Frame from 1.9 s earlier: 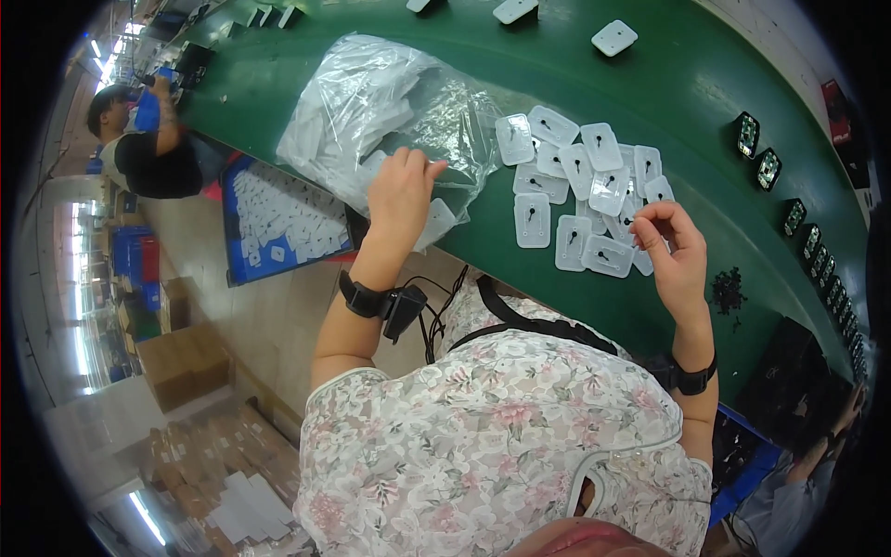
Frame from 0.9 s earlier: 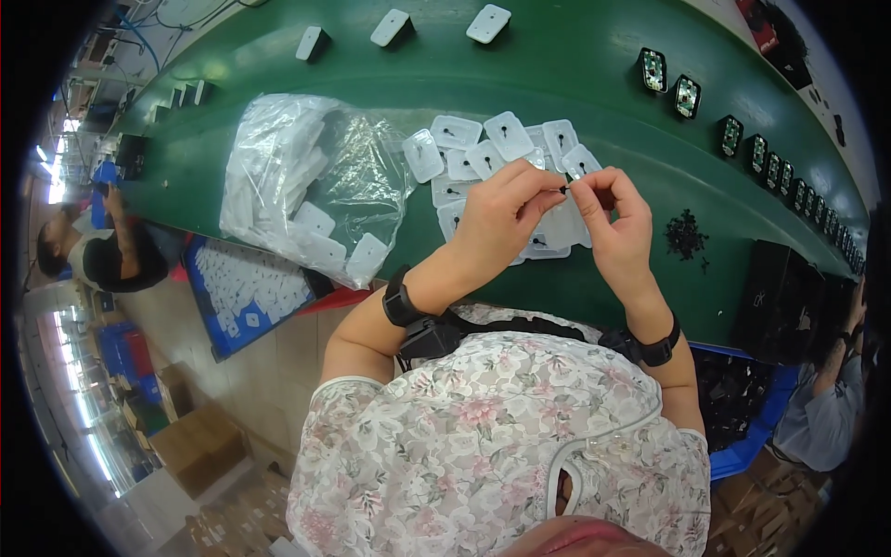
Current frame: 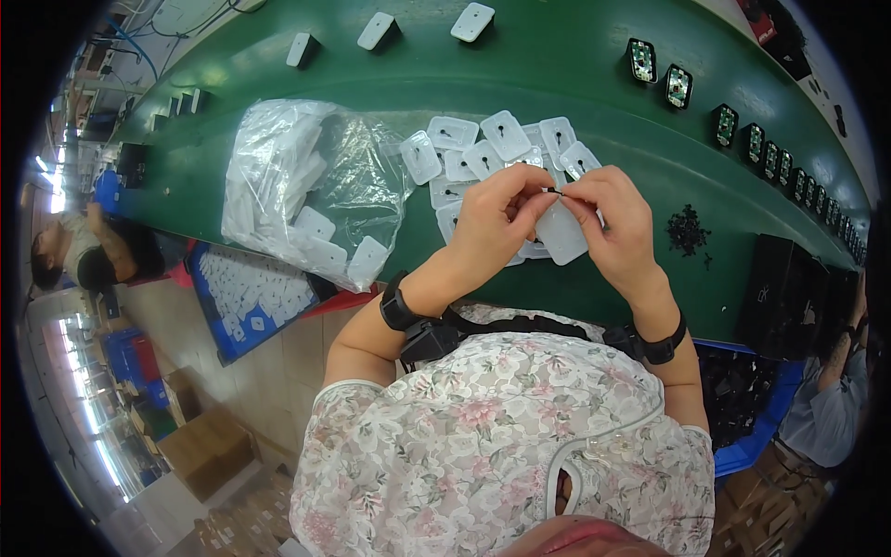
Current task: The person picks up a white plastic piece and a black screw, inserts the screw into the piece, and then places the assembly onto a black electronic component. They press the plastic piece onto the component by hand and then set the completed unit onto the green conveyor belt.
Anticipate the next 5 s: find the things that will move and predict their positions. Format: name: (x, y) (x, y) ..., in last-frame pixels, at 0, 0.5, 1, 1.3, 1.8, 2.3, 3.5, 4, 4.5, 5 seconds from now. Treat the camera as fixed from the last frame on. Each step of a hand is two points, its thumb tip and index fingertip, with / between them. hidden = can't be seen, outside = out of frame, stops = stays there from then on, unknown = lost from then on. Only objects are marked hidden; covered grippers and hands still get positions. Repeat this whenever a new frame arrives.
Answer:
white plastic cover: (560, 230) (560, 181) (561, 176) (559, 179) (563, 190) (558, 91) hidden hidden (544, 86) hidden
small black screw: (551, 191) (554, 187) (551, 185) (554, 187) (553, 135) (550, 89) hidden hidden hidden hidden
black housing with circuit board: (640, 60) (640, 60) (640, 60) (640, 60) (640, 60) (640, 60) (559, 70) (550, 81) (550, 69) (537, 74)
left hand: (548, 199)/(546, 188) (541, 194)/(540, 171) (548, 195)/(541, 180) (549, 195)/(547, 183) (548, 198)/(544, 185) (528, 76)/(529, 75) (514, 90)/(545, 64) (508, 97)/(549, 73) (487, 88)/(535, 63) (482, 94)/(529, 70)
right hand: (569, 201)/(572, 189) (570, 195)/(577, 193) (565, 189)/(573, 190) (560, 194)/(569, 192) (563, 207)/(572, 188) (583, 91)/(589, 73) (570, 92)/(566, 63) (565, 104)/(560, 74) (559, 86)/(554, 59) (552, 95)/(544, 68)

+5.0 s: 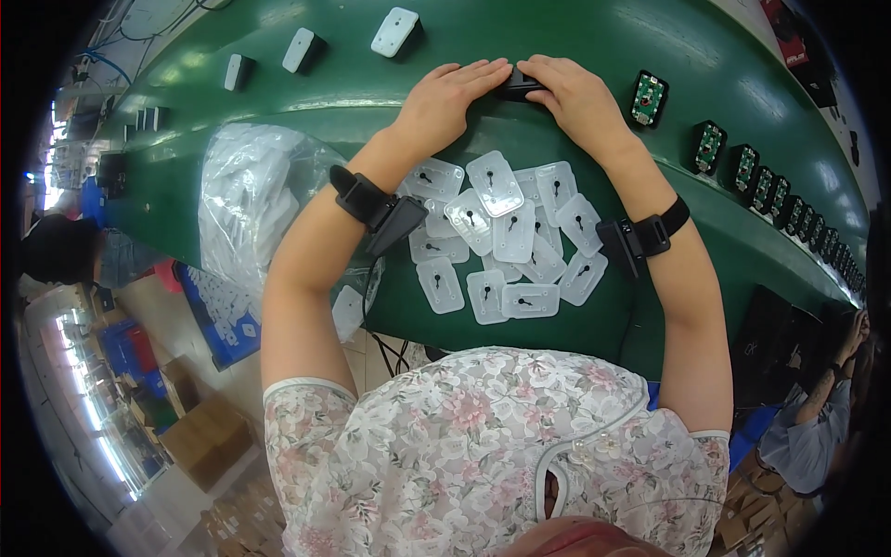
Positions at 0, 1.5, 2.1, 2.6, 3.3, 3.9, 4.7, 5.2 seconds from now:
black housing with circuit board: (518, 84) (459, 101) stops
white plastic cover: hidden hidden (365, 283) (414, 270) (522, 245) (531, 255) (540, 229) (538, 239)
small black screw: hidden hidden (616, 232) (571, 235) (542, 233) (536, 240) (530, 236) (516, 179)
left hand: (460, 93)/(509, 68) (410, 64)/(396, 78) (372, 292)/(352, 266) (318, 247)/(321, 232) (502, 244)/(517, 228) (526, 245)/(527, 239) (529, 244)/(520, 231) (526, 243)/(518, 231)
right hand: (533, 93)/(525, 65) (610, 254)/(614, 249) (617, 236)/(621, 235) (580, 241)/(578, 232) (554, 239)/(552, 232) (545, 247)/(549, 243) (541, 241)/(548, 237) (538, 245)/(555, 229)

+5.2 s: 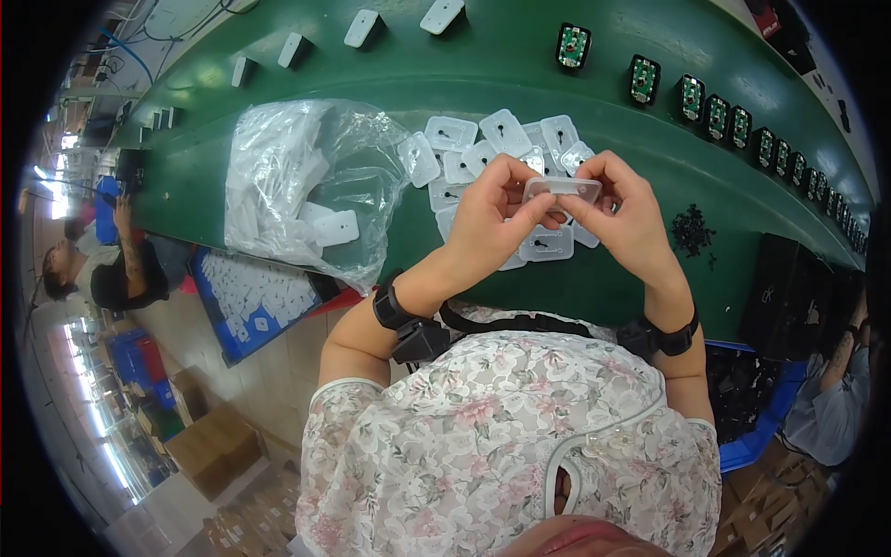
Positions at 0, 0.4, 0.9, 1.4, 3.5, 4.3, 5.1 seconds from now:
white plastic cover: (562, 189) (525, 90) (530, 54) (546, 77) (470, 21) stops
small black screw: (534, 131) (516, 88) (534, 56) (552, 84) hidden hidden hidden
black housing with circuit board: (572, 46) (572, 46) (586, 15) (566, 50) (483, 33) stops
black housing with circuit board: (642, 79) (642, 79) (642, 79) (642, 79) (642, 79) (610, 92) (604, 78)
white plastic cover: (451, 134) (451, 134) (451, 134) (451, 134) (451, 134) (476, 158) (495, 124)
left hand: (549, 195)/(539, 182) (488, 75)/(492, 67) (539, 37)/(525, 29) (533, 91)/(540, 52) (464, 22)/(447, 28) (465, 169)/(482, 139) (471, 111)/(530, 109)
right hand: (563, 199)/(580, 181) (562, 72)/(575, 62) (577, 28)/(597, 12) (582, 75)/(583, 46) (713, 245)/(719, 234) (603, 85)/(624, 64) (606, 94)/(609, 58)

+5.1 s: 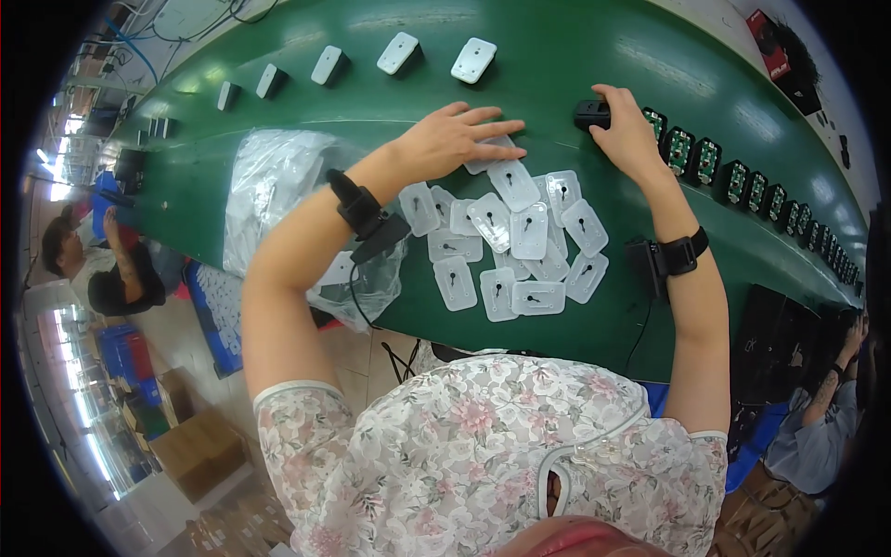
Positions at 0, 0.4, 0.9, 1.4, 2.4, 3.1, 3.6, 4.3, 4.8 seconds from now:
black housing with circuit board: (592, 114) (592, 104) (567, 82) (578, 72) (720, 177) (835, 339) hidden hidden hidden
white plastic cover: (490, 153) (488, 142) (535, 111) (535, 111) (536, 110) (536, 110) (536, 110) (503, 100) (519, 85)
black housing with circuit board: (651, 127) (651, 127) (651, 127) (651, 127) (651, 127) (651, 127) (651, 127) (651, 127) (567, 80)
left hand: (467, 139)/(523, 138) (460, 123)/(495, 111) (528, 110)/(515, 91) (543, 106)/(539, 70) (634, 117)/(641, 106) (724, 274)/(758, 264) (801, 421)/(795, 435) (500, 110)/(512, 87) (516, 96)/(512, 78)
right hand: (594, 124)/(599, 89) (595, 116)/(598, 86) (573, 96)/(578, 65) (581, 82)/(590, 54) (679, 155)/(681, 115) (834, 334)/(833, 318) (824, 294)/(819, 291) (691, 102)/(695, 88) (554, 71)/(572, 57)

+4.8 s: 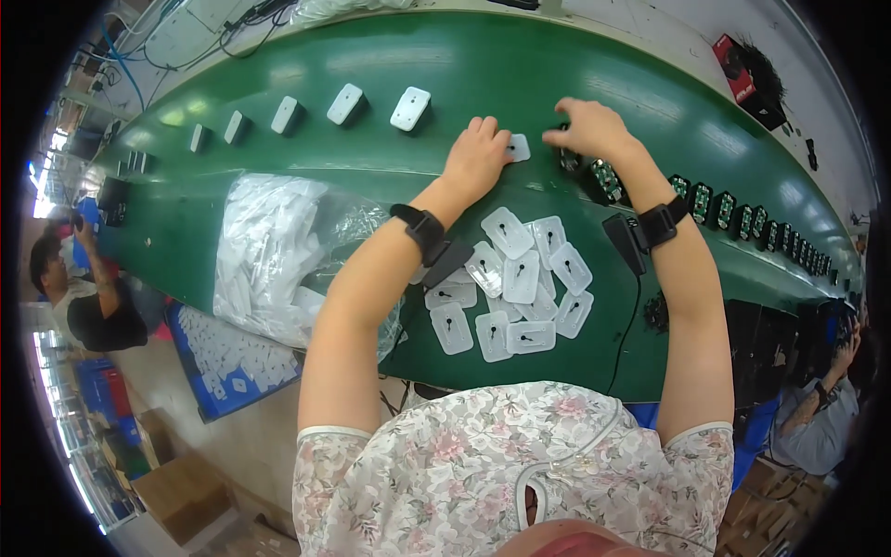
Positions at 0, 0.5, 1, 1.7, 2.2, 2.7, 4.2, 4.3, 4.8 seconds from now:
white plastic cover: (512, 148) (510, 140) hidden hidden hidden hidden hidden hidden (436, 105)
black housing with circuit board: (568, 150) (531, 123) (514, 137) (507, 138) (505, 136) (488, 131) (580, 147) (578, 150) (526, 131)
black housing with circuit board: (604, 180) (604, 180) (604, 180) (604, 180) (604, 180) (604, 180) (604, 180) (604, 180) (541, 135)
left hand: (508, 158)/(504, 140) (489, 141)/(494, 106) (475, 148)/(500, 128) (461, 157)/(490, 131) (460, 153)/(492, 128) (476, 148)/(467, 118) (595, 168)/(559, 129) (591, 166)/(556, 127) (525, 154)/(514, 130)
right hand: (549, 134)/(566, 116) (546, 129)/(546, 105) (525, 144)/(518, 121) (512, 145)/(508, 122) (511, 142)/(508, 122) (477, 128)/(478, 99) (678, 167)/(679, 163) (688, 174)/(687, 171) (596, 167)/(600, 160)

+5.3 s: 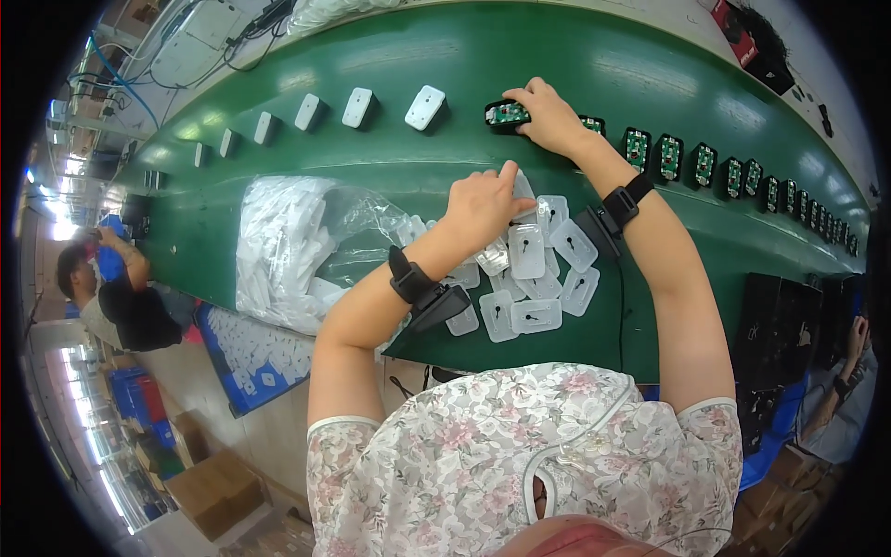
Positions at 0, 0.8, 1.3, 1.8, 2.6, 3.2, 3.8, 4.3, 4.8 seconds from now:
black housing with circuit board: (507, 114) (526, 93) (539, 72) (492, 116) (488, 122) (476, 107) (444, 115) stops
white plastic cover: (518, 187) (503, 122) (505, 123) (490, 131) (475, 110) (464, 96) (432, 104) stops
black housing with circuit board: (590, 130) (590, 130) (590, 130) (590, 130) (590, 130) (590, 130) (522, 123) (521, 126) (525, 115)
white plastic cover: hidden hidden hidden hidden hidden (412, 246) (412, 246) (414, 239) (421, 224)
left hand: (532, 206)/(505, 177) (488, 134)/(493, 107) (491, 136)/(494, 108) (458, 132)/(479, 103) (467, 143)/(477, 110) (460, 98)/(456, 101) (433, 182)/(406, 176) (435, 250)/(400, 237) (419, 247)/(403, 213)
right hand: (512, 129)/(506, 90) (525, 86)/(524, 64) (545, 80)/(543, 58) (510, 122)/(497, 96) (503, 124)/(488, 103) (555, 119)/(534, 89) (526, 117)/(543, 107) (530, 122)/(535, 105) (539, 121)/(536, 96)

